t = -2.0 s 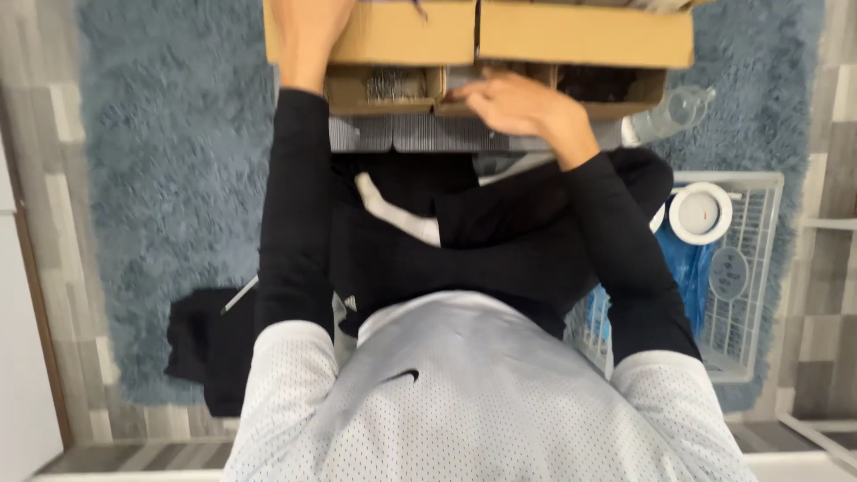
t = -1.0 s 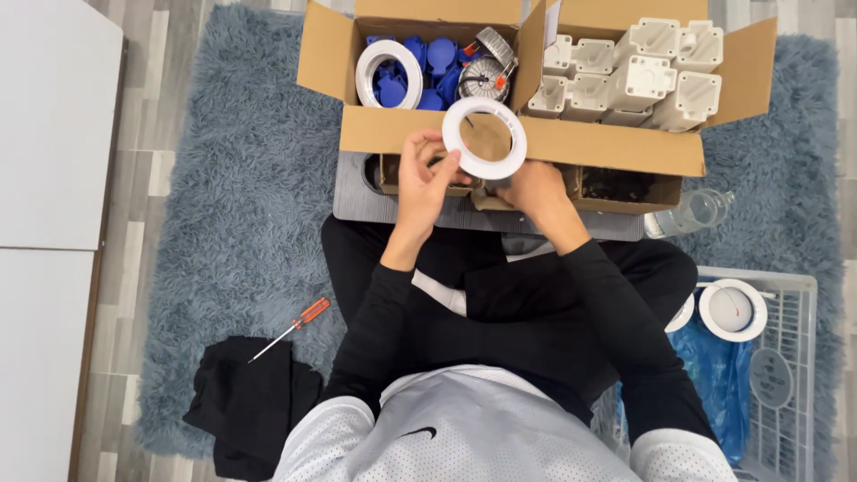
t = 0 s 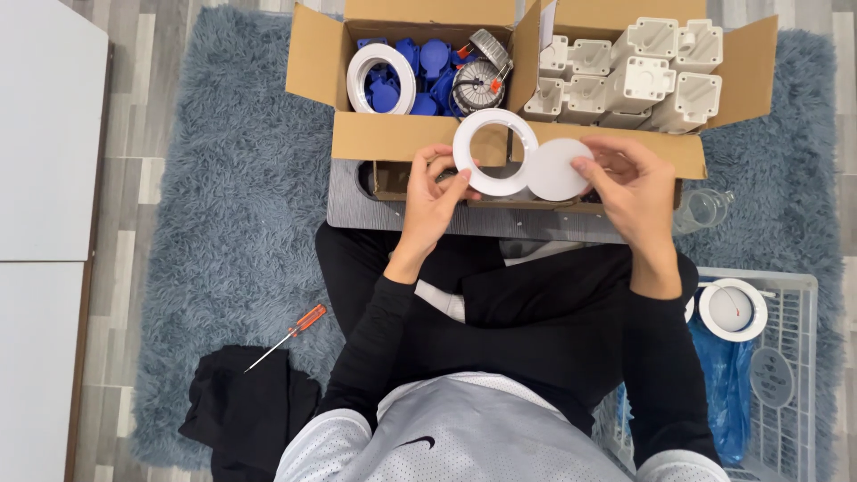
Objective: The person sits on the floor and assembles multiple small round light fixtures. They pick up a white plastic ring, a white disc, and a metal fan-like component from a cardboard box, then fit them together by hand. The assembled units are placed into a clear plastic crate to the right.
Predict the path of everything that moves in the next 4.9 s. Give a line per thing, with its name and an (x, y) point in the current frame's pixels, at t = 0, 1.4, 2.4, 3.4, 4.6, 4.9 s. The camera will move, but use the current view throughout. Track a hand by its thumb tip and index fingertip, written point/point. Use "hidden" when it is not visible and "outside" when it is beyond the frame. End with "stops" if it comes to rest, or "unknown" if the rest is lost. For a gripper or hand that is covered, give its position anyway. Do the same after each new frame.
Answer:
white plastic ring: (495, 151) (525, 160) (521, 164) stops
white diffuser disc: (560, 169) (525, 163) (520, 164) (523, 165) hidden hidden
finned metal light housing with orange clips: (477, 86) (477, 86) (477, 86) (462, 70) (540, 154) (540, 161)
left hand: (466, 174)/(450, 149) (508, 176)/(486, 136) (503, 120)/(493, 100) (476, 98)/(451, 44) (518, 150)/(517, 116) (522, 156)/(518, 115)
right hand: (578, 160)/(589, 138) (534, 153)/(556, 121) (537, 152)/(550, 134) (546, 167)/(556, 148) (554, 176)/(581, 133) (563, 177)/(583, 138)

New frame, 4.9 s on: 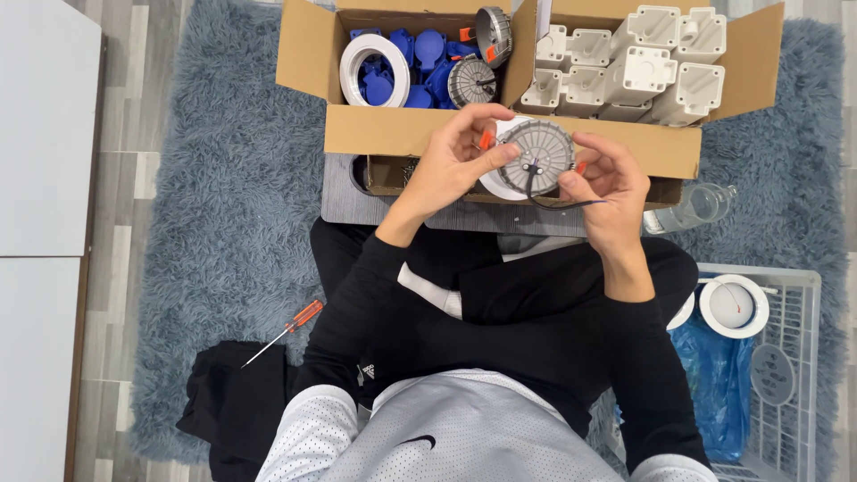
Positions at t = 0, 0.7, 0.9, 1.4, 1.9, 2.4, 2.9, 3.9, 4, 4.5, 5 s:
white plastic ring: (513, 162) (513, 162) (513, 162) (514, 158) (516, 157) (520, 157) (540, 156) (520, 280) (520, 277) (529, 302) (525, 295)
finned metal light housing with orange clips: (536, 157) (533, 152) (526, 152) (517, 156) (518, 156) (520, 163) (536, 167) (505, 277) (504, 272) (513, 295) (509, 291)
left hand: (516, 151)/(512, 109) (517, 148)/(523, 128) (517, 149)/(518, 126) (507, 151)/(506, 134) (506, 160)/(508, 138) (511, 197)/(539, 134) (522, 195)/(550, 136) (514, 306)/(525, 240) (515, 300)/(522, 236) (516, 308)/(530, 261) (513, 316)/(519, 262)
right hand: (559, 172)/(580, 133) (552, 160)/(553, 137) (546, 163)/(548, 137) (532, 167)/(532, 144) (529, 169)/(531, 146) (528, 167)/(532, 148) (539, 169)/(544, 151) (498, 329)/(538, 213) (503, 322)/(543, 214) (547, 305)/(534, 232) (528, 322)/(540, 239)

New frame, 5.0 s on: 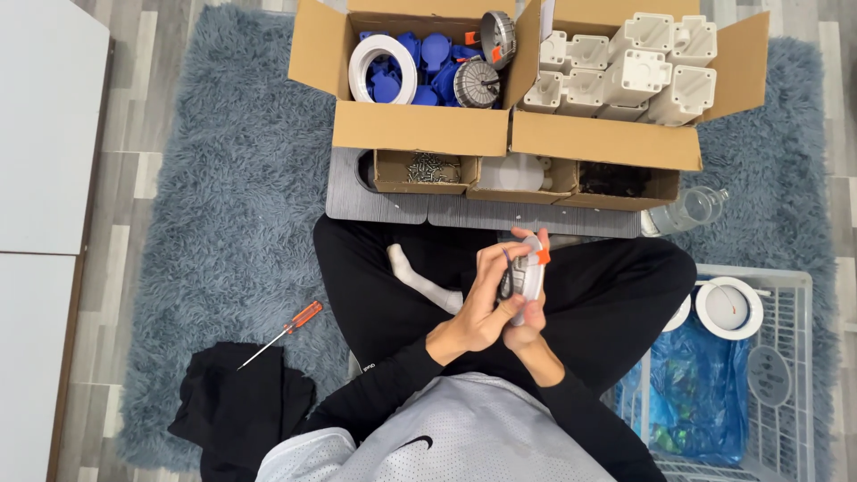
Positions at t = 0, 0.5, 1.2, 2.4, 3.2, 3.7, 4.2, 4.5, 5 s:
white plastic ring: (533, 276) (534, 281) (514, 279) (736, 314) (735, 310) (737, 306) stops
white diffuser disc: hidden hidden (515, 280) (736, 314) (735, 310) (737, 306) stops
finned metal light housing with orange clips: (517, 274) (520, 273) (490, 261) hidden (710, 306) (711, 302) stops
white plastic ring: (383, 71) (383, 71) (383, 71) (383, 71) (383, 71) (384, 69) (388, 62) (416, 48) (474, 106)
left hand: (521, 299)/(526, 247) (527, 292)/(520, 235) (497, 271)/(503, 241) (517, 314)/(522, 312) (501, 284)/(504, 273) (423, 71)/(397, 44) (413, 72)/(397, 38) (420, 70)/(405, 26) (460, 125)/(454, 86)
right hand: (535, 305)/(544, 228) (557, 302)/(546, 228) (526, 286)/(550, 244) (756, 328)/(756, 326) (758, 309)/(763, 322) (748, 237)/(747, 230) (517, 190)/(507, 177) (489, 181)/(488, 183) (484, 165)/(504, 177)

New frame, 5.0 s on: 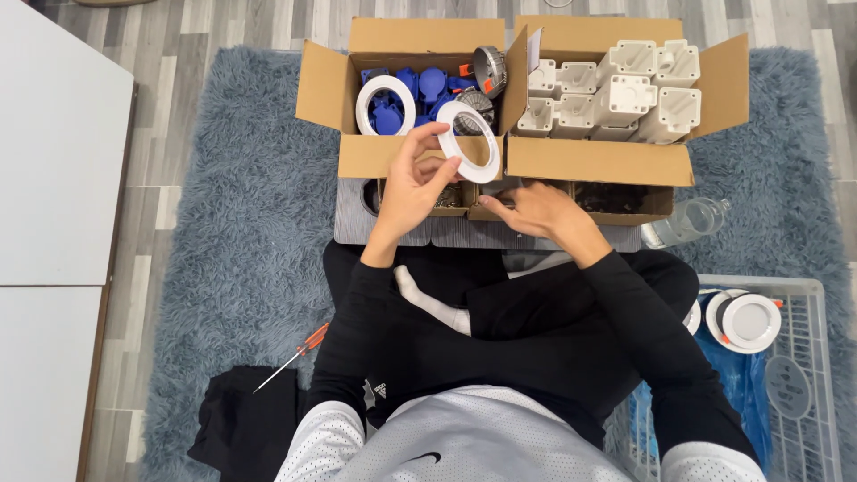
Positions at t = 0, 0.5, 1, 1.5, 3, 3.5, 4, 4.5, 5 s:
white plastic ring: (469, 142) (470, 152) (453, 149) (508, 170) (517, 176) (513, 183) (520, 172) stops
white diffuser disc: hidden (505, 190) (558, 170) (515, 166) (517, 178) (513, 186) (520, 172) stops
left hand: (456, 162)/(448, 126) (452, 170)/(444, 136) (431, 172)/(418, 140) (482, 195)/(470, 156) (485, 203)/(477, 161) (498, 190)/(484, 157) (503, 170)/(493, 135) (488, 121)/(482, 102) (494, 112)/(478, 66)
right hand: (482, 196)/(504, 204) (528, 184)/(529, 181) (583, 166)/(589, 151) (534, 167)/(537, 147) (532, 174)/(552, 129) (525, 184)/(538, 146) (545, 159)/(542, 146) (539, 161)/(543, 149) (536, 184)/(543, 163)

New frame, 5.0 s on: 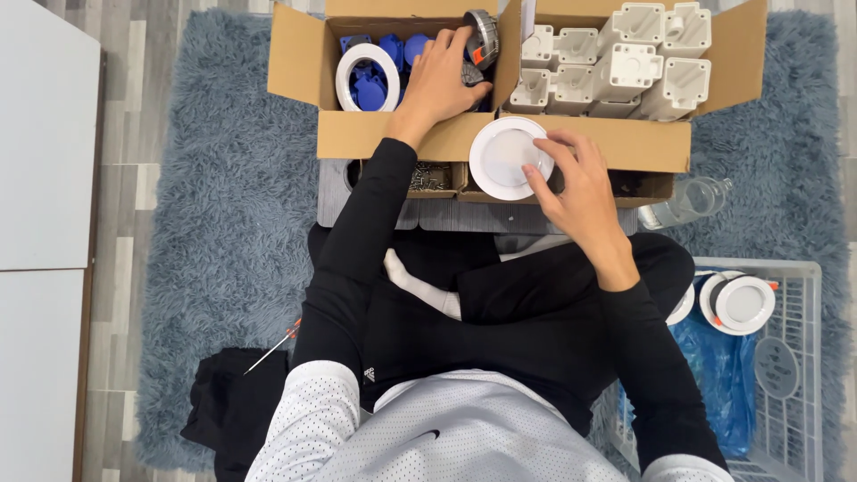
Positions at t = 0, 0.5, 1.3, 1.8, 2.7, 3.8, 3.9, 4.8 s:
finned metal light housing with orange clips: (481, 39) (482, 38) (462, 92) (517, 188) (515, 153) (509, 156) (509, 156) (521, 162)
left hand: (487, 85)/(469, 32) (489, 71)/(469, 21) (472, 128)/(442, 67) (508, 226)/(518, 153) (508, 154)/(508, 122) (502, 159)/(501, 132) (504, 161)/(501, 132) (516, 191)/(528, 134)
right hand: (528, 167)/(537, 143) (531, 174)/(538, 150) (548, 162)/(549, 143) (542, 189)/(544, 174) (535, 146)/(535, 127) (525, 154)/(532, 142) (525, 155)/(533, 143) (521, 152)/(542, 132)

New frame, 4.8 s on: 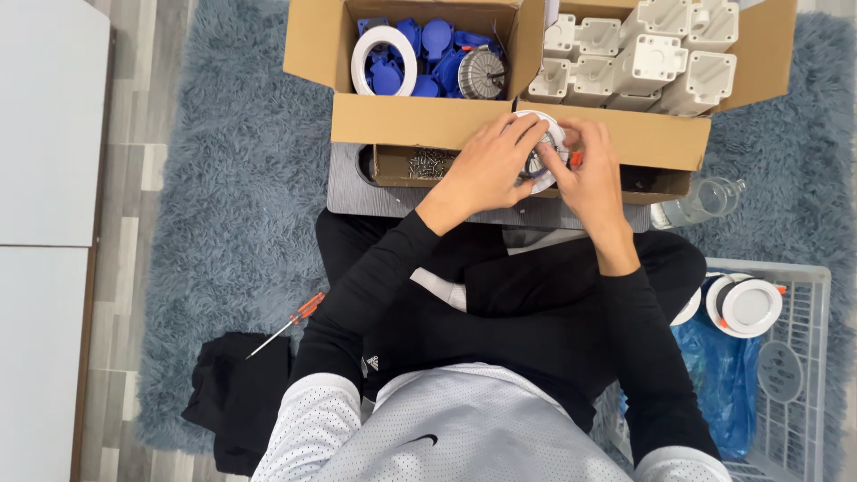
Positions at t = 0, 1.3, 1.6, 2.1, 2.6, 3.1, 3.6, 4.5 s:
white plastic ring: (537, 151) (523, 316) (515, 315) (522, 312) (524, 294) (506, 289) (522, 290) (542, 189)
finned metal light housing with orange clips: (538, 154) (504, 310) (499, 309) (505, 305) (510, 291) (494, 282) (503, 288) (428, 260)
left hand: (529, 185)/(545, 127) (513, 348)/(522, 281) (510, 339)/(513, 281) (510, 316)/(519, 277) (514, 303)/(514, 262) (498, 292)/(494, 253) (510, 294)/(506, 260) (412, 255)/(420, 225)
right hand: (538, 145)/(560, 125) (502, 361)/(533, 258) (503, 356)/(526, 259) (511, 353)/(540, 265) (520, 323)/(534, 249) (505, 307)/(521, 244) (520, 335)/(534, 247) (611, 172)/(553, 153)

